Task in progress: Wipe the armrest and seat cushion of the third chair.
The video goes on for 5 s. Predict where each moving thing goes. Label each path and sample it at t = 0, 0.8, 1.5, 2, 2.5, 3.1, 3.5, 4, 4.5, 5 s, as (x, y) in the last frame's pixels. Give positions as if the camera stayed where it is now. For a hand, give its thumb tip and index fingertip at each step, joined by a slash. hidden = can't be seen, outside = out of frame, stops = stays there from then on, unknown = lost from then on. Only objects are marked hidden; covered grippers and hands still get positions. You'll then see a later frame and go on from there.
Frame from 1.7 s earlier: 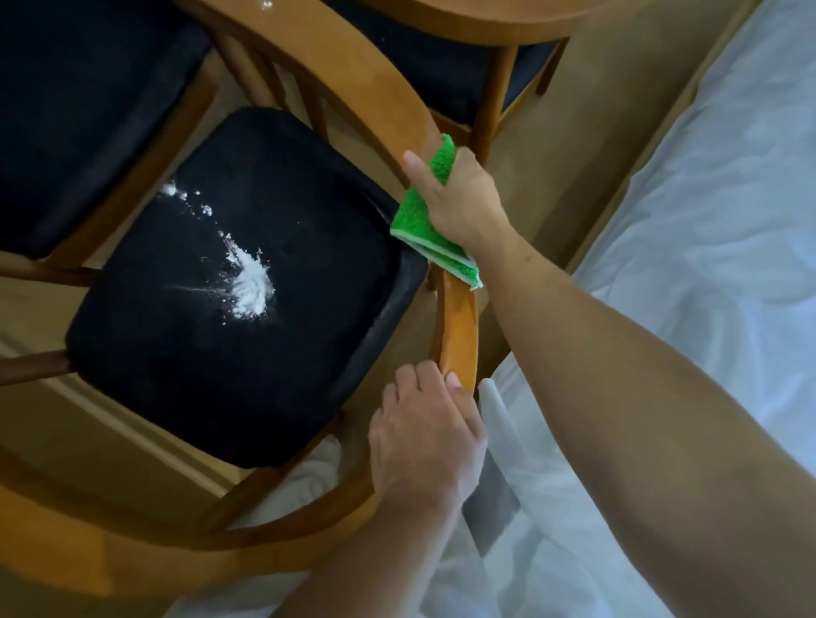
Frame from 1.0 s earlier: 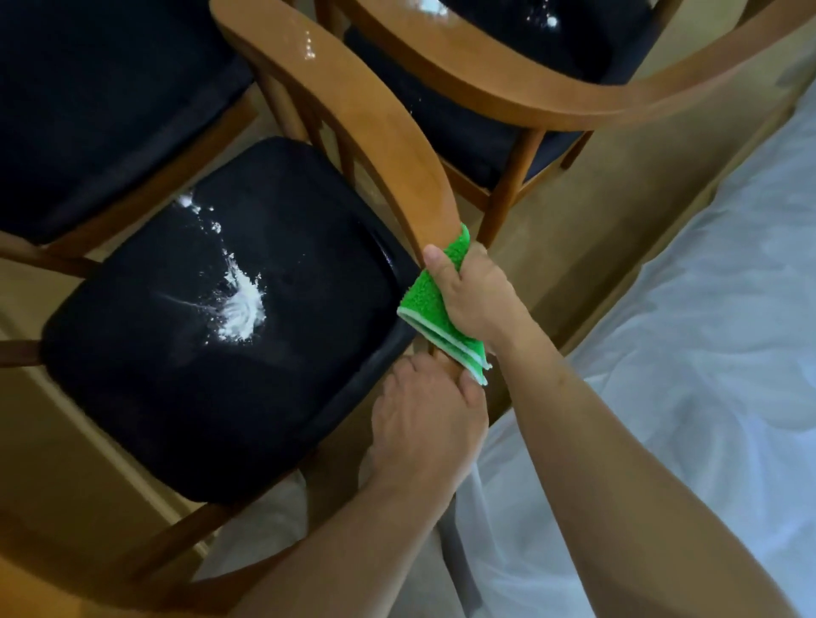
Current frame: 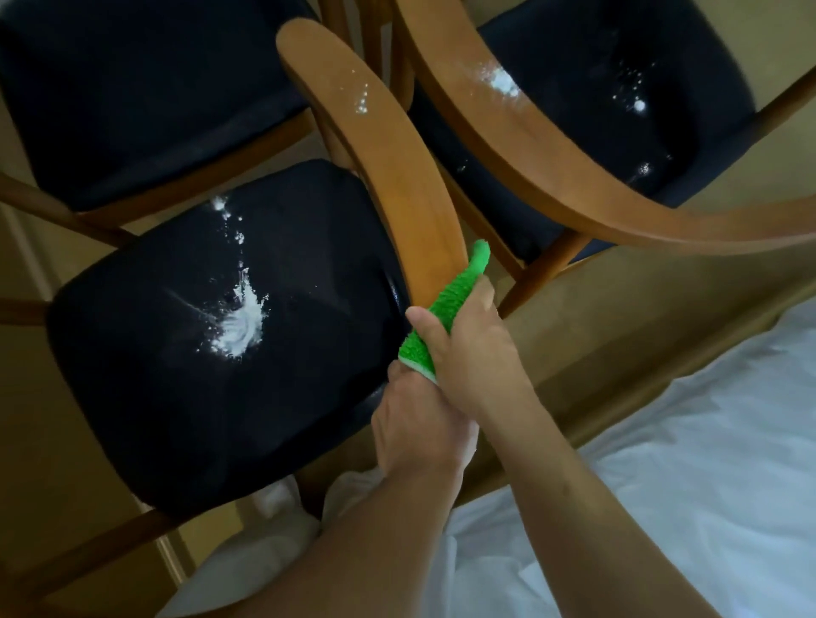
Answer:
green cleaning cloth: (442, 310) (396, 189) (424, 230) (416, 237) (408, 219) (318, 89) (379, 166) (336, 97) (319, 75) (312, 78)
left hand: (471, 376)/(429, 361) (454, 366)/(425, 342) (469, 358)/(431, 346) (464, 354)/(422, 341) (459, 349)/(423, 343) (463, 345)/(411, 330) (463, 343)/(415, 331) stops
right hand: (409, 307)/(465, 278) (390, 187)/(417, 134) (386, 270)/(404, 199) (387, 300)/(384, 235) (380, 274)/(378, 205) (305, 109)/(301, 29) (362, 215)/(346, 142) (330, 132)/(327, 46) (297, 147)/(327, 148) (306, 130)/(274, 85)

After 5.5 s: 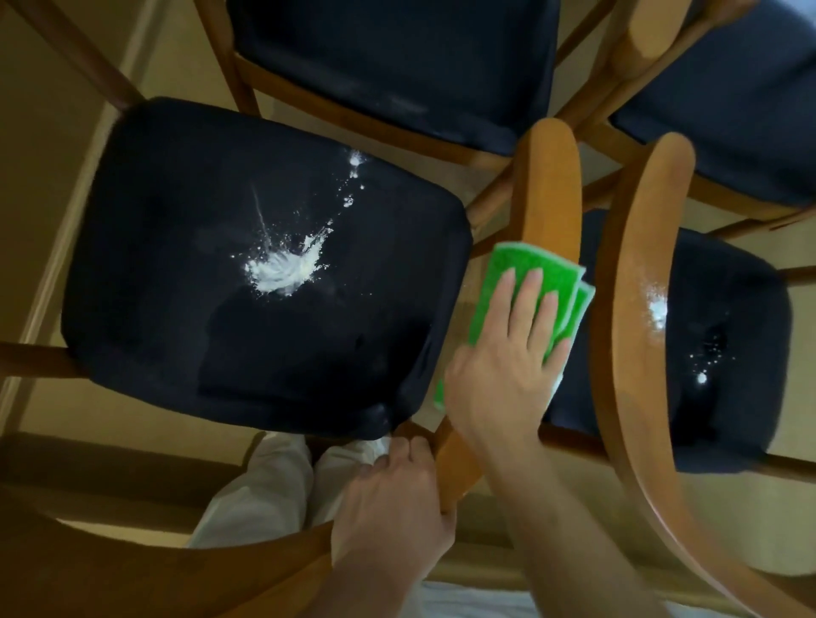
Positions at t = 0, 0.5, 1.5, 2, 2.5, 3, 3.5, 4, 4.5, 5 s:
green cleaning cloth: (519, 316) (532, 182) (376, 256) (372, 199) (375, 191) (345, 225) (344, 205) (308, 277) (335, 209) (305, 286)
left hand: (460, 479)/(438, 434) (492, 503)/(445, 461) (275, 349)/(163, 285) (278, 343)/(162, 284) (277, 344)/(161, 283) (278, 346)/(169, 293) (275, 347)/(169, 296) (276, 347)/(156, 286) (280, 344)/(185, 311) (275, 345)/(158, 284)
right hand: (478, 346)/(515, 277) (510, 191)/(566, 129) (376, 230)/(400, 210) (377, 179)/(394, 173) (370, 162)/(388, 160) (330, 271)/(325, 204) (335, 238)/(331, 172) (314, 321)/(279, 263) (323, 242)/(310, 184) (327, 304)/(296, 280)

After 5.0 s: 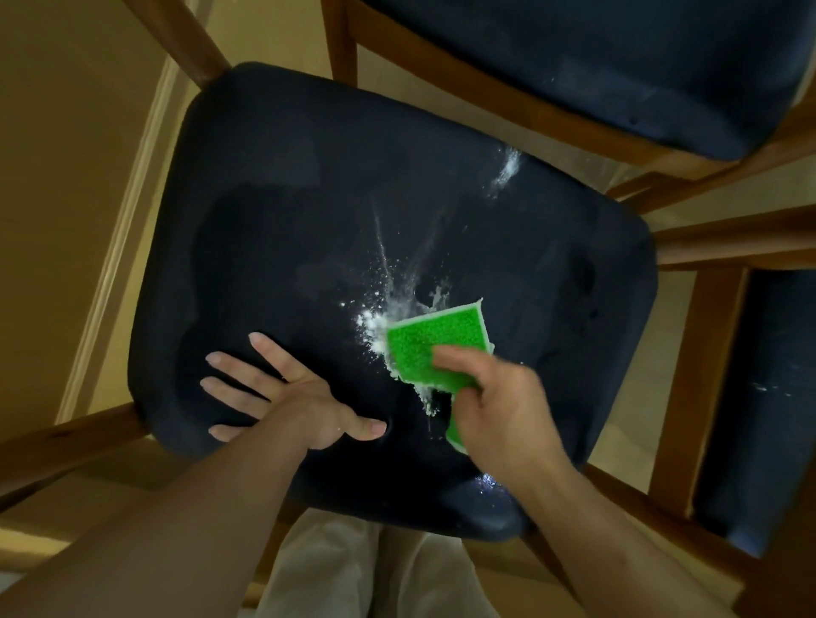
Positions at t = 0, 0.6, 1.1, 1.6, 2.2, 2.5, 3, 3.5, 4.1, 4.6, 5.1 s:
green cleaning cloth: (441, 357) (485, 315) (498, 300) (519, 298) (474, 298) (423, 275) (424, 290) (389, 381) (360, 320) (376, 353) (371, 302)
right hand: (473, 386)/(430, 347) (490, 302)/(521, 278) (523, 296)/(561, 255) (584, 268)/(586, 261) (464, 305)/(480, 260) (423, 297)/(421, 264) (446, 301)/(431, 287) (446, 420)/(392, 381) (402, 349)/(369, 324) (419, 380)/(385, 356) (407, 329)/(377, 310)

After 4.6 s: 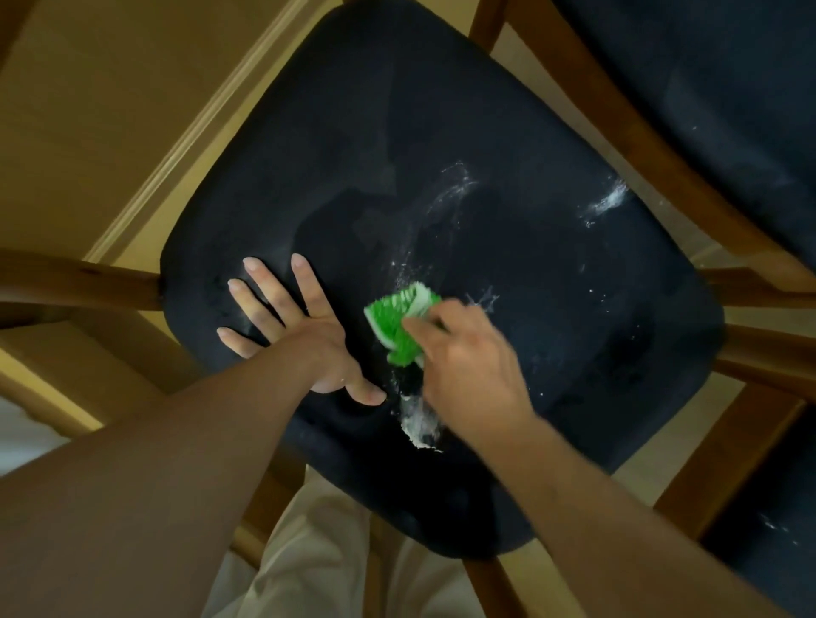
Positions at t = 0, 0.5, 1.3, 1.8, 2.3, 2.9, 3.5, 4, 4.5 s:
green cleaning cloth: (405, 324) (423, 272) (466, 261) (542, 296) (549, 312) (543, 319) (595, 435) (524, 286) (465, 350)
left hand: (385, 407)/(281, 257) (386, 406)/(286, 258) (389, 404)/(285, 259) (391, 410)/(284, 261) (387, 410)/(285, 259) (433, 309)/(377, 258) (448, 333)/(424, 326) (424, 318)/(423, 308) (332, 342)/(295, 233)
right hand: (436, 367)/(413, 330) (446, 313)/(424, 282) (482, 263)/(450, 244) (597, 280)/(583, 273) (619, 322)/(612, 313) (536, 317)/(549, 321) (771, 393)/(785, 419) (646, 385)/(647, 401) (382, 335)/(437, 266)

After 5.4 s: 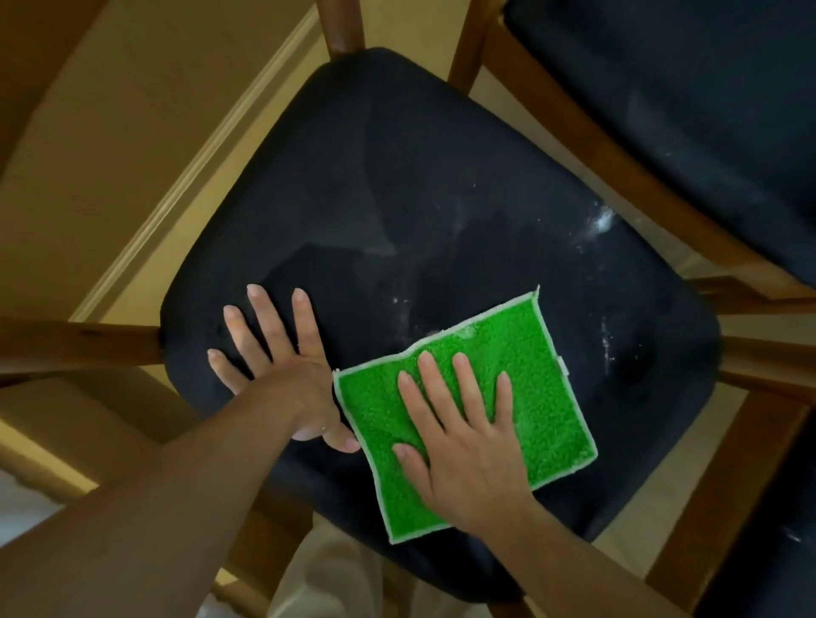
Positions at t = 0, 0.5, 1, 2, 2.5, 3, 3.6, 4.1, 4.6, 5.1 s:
green cleaning cloth: (462, 408) (446, 284) (465, 421) (473, 304) (594, 363) (559, 230) (591, 283) (484, 234) (473, 182) (448, 379)
left hand: (354, 459)/(287, 295) (361, 454)/(286, 296) (345, 459)/(285, 297) (368, 452)/(286, 298) (378, 445)/(283, 303) (375, 454)/(282, 302) (371, 450)/(278, 303) (369, 447)/(282, 301) (361, 450)/(282, 302) (354, 453)/(285, 301)
right hand: (402, 444)/(409, 376) (382, 294)/(393, 233) (403, 447)/(398, 385) (419, 310)/(413, 251) (570, 345)/(605, 299) (543, 189)/(590, 164) (559, 246)/(615, 219) (434, 229)/(472, 161) (424, 146)/(475, 103) (392, 427)/(381, 366)

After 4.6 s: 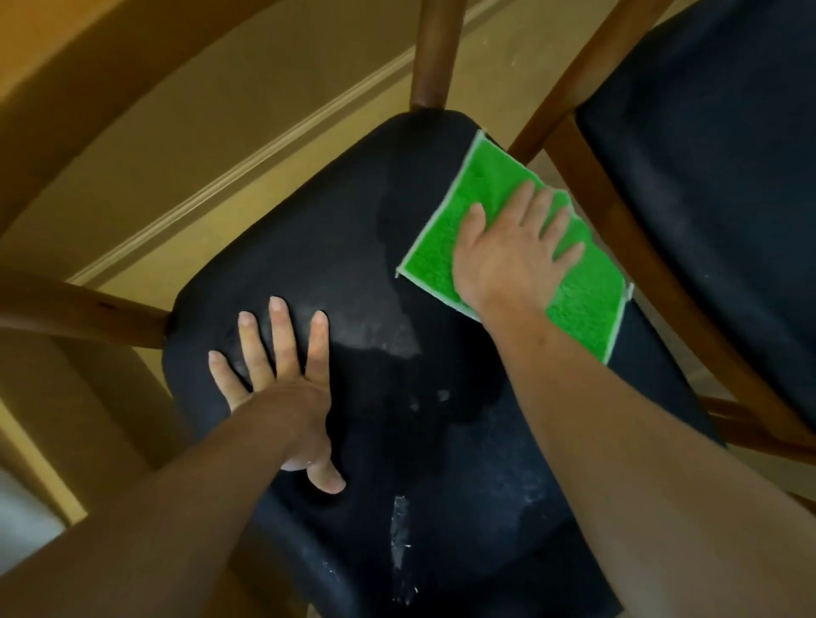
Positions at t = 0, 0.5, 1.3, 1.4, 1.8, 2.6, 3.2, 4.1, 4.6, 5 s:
green cleaning cloth: (516, 252) (446, 441) (446, 361) (448, 422) (465, 280) (445, 369) (443, 461) (457, 395) (437, 528) (433, 370)
left hand: (339, 496)/(303, 320) (331, 498)/(306, 320) (335, 500)/(305, 320) (332, 498)/(307, 317) (341, 502)/(303, 320) (340, 494)/(238, 362) (306, 495)/(239, 363) (313, 505)/(241, 360) (298, 475)/(239, 359) (312, 502)/(241, 362)
right hand: (480, 208)/(536, 182) (376, 478)/(381, 409) (385, 372)/(402, 308) (385, 438)/(400, 372) (407, 271)/(426, 213) (380, 362)/(404, 294) (371, 502)/(387, 395) (377, 421)/(412, 314) outside/(381, 480) (333, 404)/(373, 305)

